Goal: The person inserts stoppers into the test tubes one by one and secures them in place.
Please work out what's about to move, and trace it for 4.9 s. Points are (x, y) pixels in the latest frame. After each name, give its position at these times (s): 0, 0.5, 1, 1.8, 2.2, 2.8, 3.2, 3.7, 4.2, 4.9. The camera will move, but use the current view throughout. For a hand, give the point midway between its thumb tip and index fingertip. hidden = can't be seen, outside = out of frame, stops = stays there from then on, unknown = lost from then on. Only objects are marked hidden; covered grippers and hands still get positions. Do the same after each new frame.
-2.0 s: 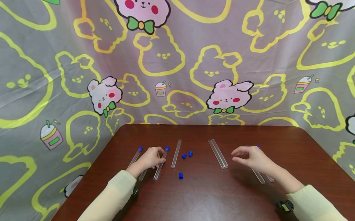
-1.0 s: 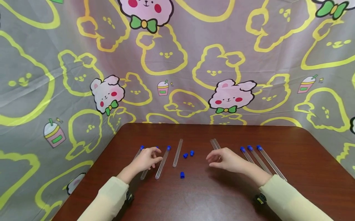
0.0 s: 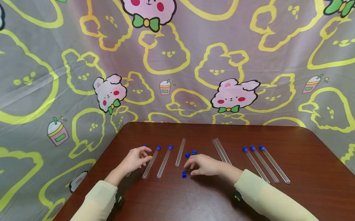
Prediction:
blue stopper: (184, 174) (184, 174) (185, 176) (199, 169) (208, 164) (224, 162) (233, 160) (242, 160) (247, 160) (248, 159)
left hand: (151, 155) (148, 156) (156, 156) (168, 152) (171, 152) (173, 150) (177, 148) (182, 148) stops
right hand: (187, 172) (183, 176) (184, 180) (197, 172) (207, 168) (223, 165) (233, 162) (243, 161) (248, 163) (249, 162)

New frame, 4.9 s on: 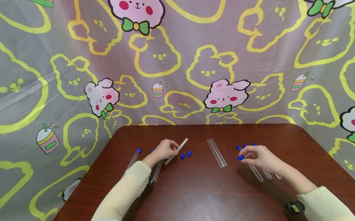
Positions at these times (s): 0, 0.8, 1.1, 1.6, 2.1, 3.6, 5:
clear test tube: (176, 152) (179, 154) (181, 155) (184, 157) (185, 159) stops
blue stopper: (241, 158) (225, 151) (219, 148) (211, 148) (204, 149) (204, 150) (203, 152)
left hand: (178, 151) (181, 155) (184, 157) (187, 159) (187, 161) stops
right hand: (241, 160) (224, 153) (219, 151) (211, 150) (205, 152) (204, 152) (208, 153)

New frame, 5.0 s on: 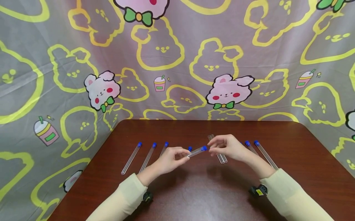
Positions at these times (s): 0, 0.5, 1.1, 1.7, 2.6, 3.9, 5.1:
clear test tube: (188, 157) (181, 154) (178, 154) (171, 158) (170, 158) (168, 163) (168, 163)
blue stopper: (205, 148) (195, 143) (191, 144) (182, 141) (178, 143) hidden hidden
left hand: (190, 158) (183, 156) (179, 154) (174, 156) (174, 153) (178, 152) (185, 153)
right hand: (209, 149) (215, 151) (224, 157) (230, 161) (240, 162) (238, 159) (225, 149)

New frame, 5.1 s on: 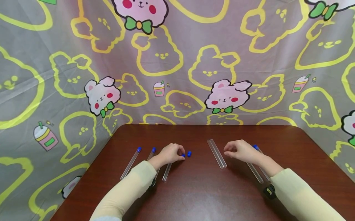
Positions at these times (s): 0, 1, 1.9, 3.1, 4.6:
clear test tube: (219, 153) (219, 153) (223, 151) (228, 148) (226, 163)
blue stopper: (183, 155) (179, 157) (177, 159) (186, 154) (196, 156)
left hand: (184, 157) (180, 159) (178, 161) (187, 155) (195, 157)
right hand: (225, 153) (220, 153) (223, 153) (226, 150) (224, 165)

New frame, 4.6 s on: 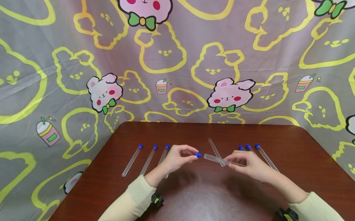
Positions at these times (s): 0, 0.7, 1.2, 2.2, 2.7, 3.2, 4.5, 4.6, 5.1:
clear test tube: (229, 163) (226, 161) (228, 161) (225, 160) (224, 161) (226, 160) (233, 166) (234, 165) (240, 165)
blue stopper: (198, 155) (201, 156) (202, 154) (199, 155) (199, 157) (201, 154) (212, 151) (214, 150) (223, 148)
left hand: (197, 156) (200, 156) (202, 155) (198, 156) (200, 158) (201, 156) (191, 157) (190, 157) (186, 160)
right hand: (227, 164) (222, 163) (224, 161) (220, 162) (220, 163) (221, 163) (230, 167) (231, 166) (237, 164)

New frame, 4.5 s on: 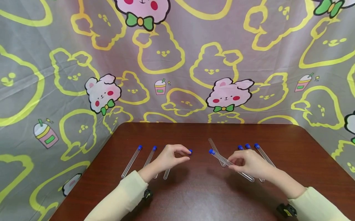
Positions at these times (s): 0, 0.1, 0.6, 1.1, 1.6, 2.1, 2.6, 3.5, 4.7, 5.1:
clear test tube: (232, 166) (233, 165) (239, 165) (241, 164) (239, 167) (238, 168) stops
blue stopper: (211, 152) (213, 151) (222, 148) (226, 147) (227, 150) stops
left hand: (190, 157) (189, 157) (185, 160) (181, 159) (176, 158) (173, 157) (175, 157) (186, 151) (194, 154) (193, 154)
right hand: (229, 167) (230, 166) (236, 164) (238, 162) (236, 165) (234, 165) (234, 163) (241, 160) (233, 157) (229, 154)

